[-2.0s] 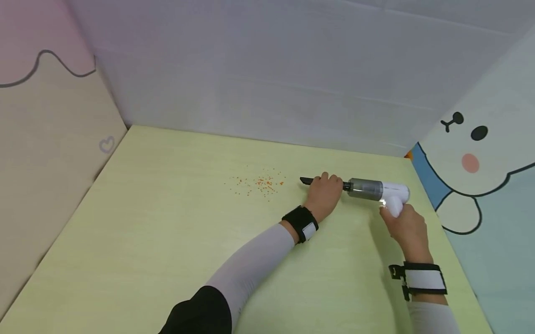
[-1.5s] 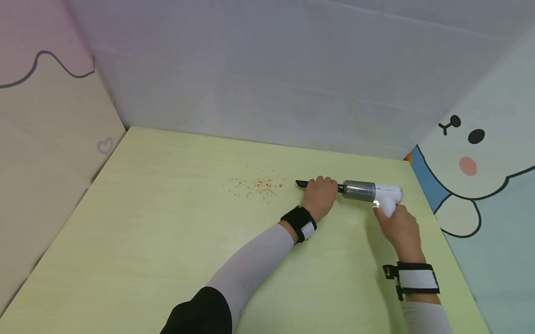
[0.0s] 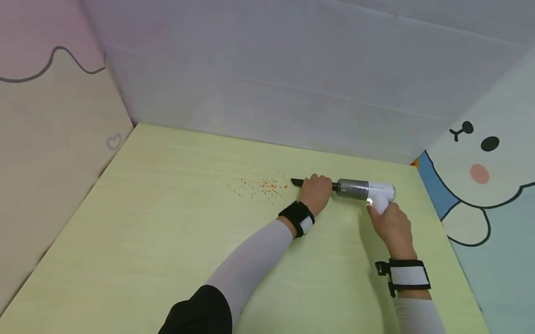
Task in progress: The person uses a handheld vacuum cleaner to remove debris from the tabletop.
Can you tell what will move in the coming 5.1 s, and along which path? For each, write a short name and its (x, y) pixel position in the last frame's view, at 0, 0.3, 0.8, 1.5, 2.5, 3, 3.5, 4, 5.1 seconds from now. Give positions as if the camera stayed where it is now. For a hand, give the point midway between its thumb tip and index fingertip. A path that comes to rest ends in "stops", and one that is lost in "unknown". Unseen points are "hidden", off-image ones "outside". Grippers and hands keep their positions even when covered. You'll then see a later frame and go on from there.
white handheld vacuum cleaner: (354, 189) (354, 190) (353, 193) (353, 196) (348, 203) (344, 206) (341, 208) (348, 207) (352, 196)
left hand: (324, 190) (323, 191) (322, 194) (322, 197) (317, 204) (313, 207) (310, 210) (317, 208) (322, 196)
right hand: (378, 211) (377, 211) (376, 214) (377, 219) (374, 226) (371, 229) (368, 233) (374, 232) (377, 221)

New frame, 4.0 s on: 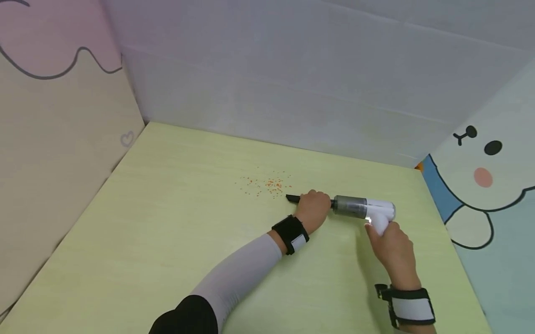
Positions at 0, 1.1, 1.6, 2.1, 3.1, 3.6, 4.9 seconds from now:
white handheld vacuum cleaner: (352, 207) (356, 197) stops
left hand: (321, 207) (326, 196) stops
right hand: (377, 232) (380, 221) stops

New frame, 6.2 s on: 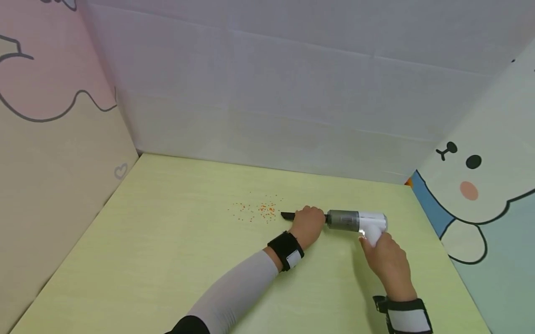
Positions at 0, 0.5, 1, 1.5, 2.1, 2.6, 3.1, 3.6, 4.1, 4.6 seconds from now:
left hand: (316, 221) (313, 222) (312, 227) (311, 227) (313, 223) (312, 224) (316, 221) (315, 218) (316, 215) (318, 210)

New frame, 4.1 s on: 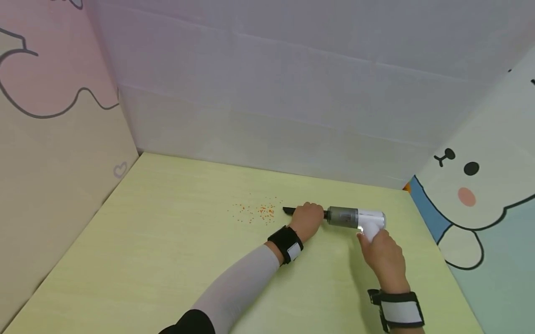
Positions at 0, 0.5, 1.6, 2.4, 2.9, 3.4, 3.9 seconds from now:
white handheld vacuum cleaner: (344, 217) (345, 214) (341, 209) (337, 207) (335, 206) (334, 210) (334, 212)
left hand: (315, 217) (317, 213) (314, 208) (310, 206) (308, 205) (307, 210) (307, 212)
right hand: (369, 241) (369, 238) (364, 232) (359, 230) (358, 228) (356, 232) (358, 235)

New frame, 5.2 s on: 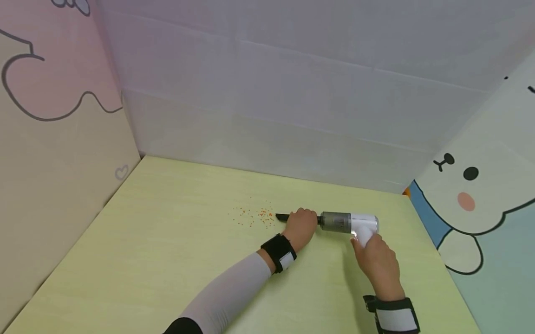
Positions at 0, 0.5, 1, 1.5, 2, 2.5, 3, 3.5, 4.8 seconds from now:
left hand: (310, 222) (309, 224) (309, 225) (309, 226) (309, 226) (309, 228) (308, 230) (308, 232) (304, 233)

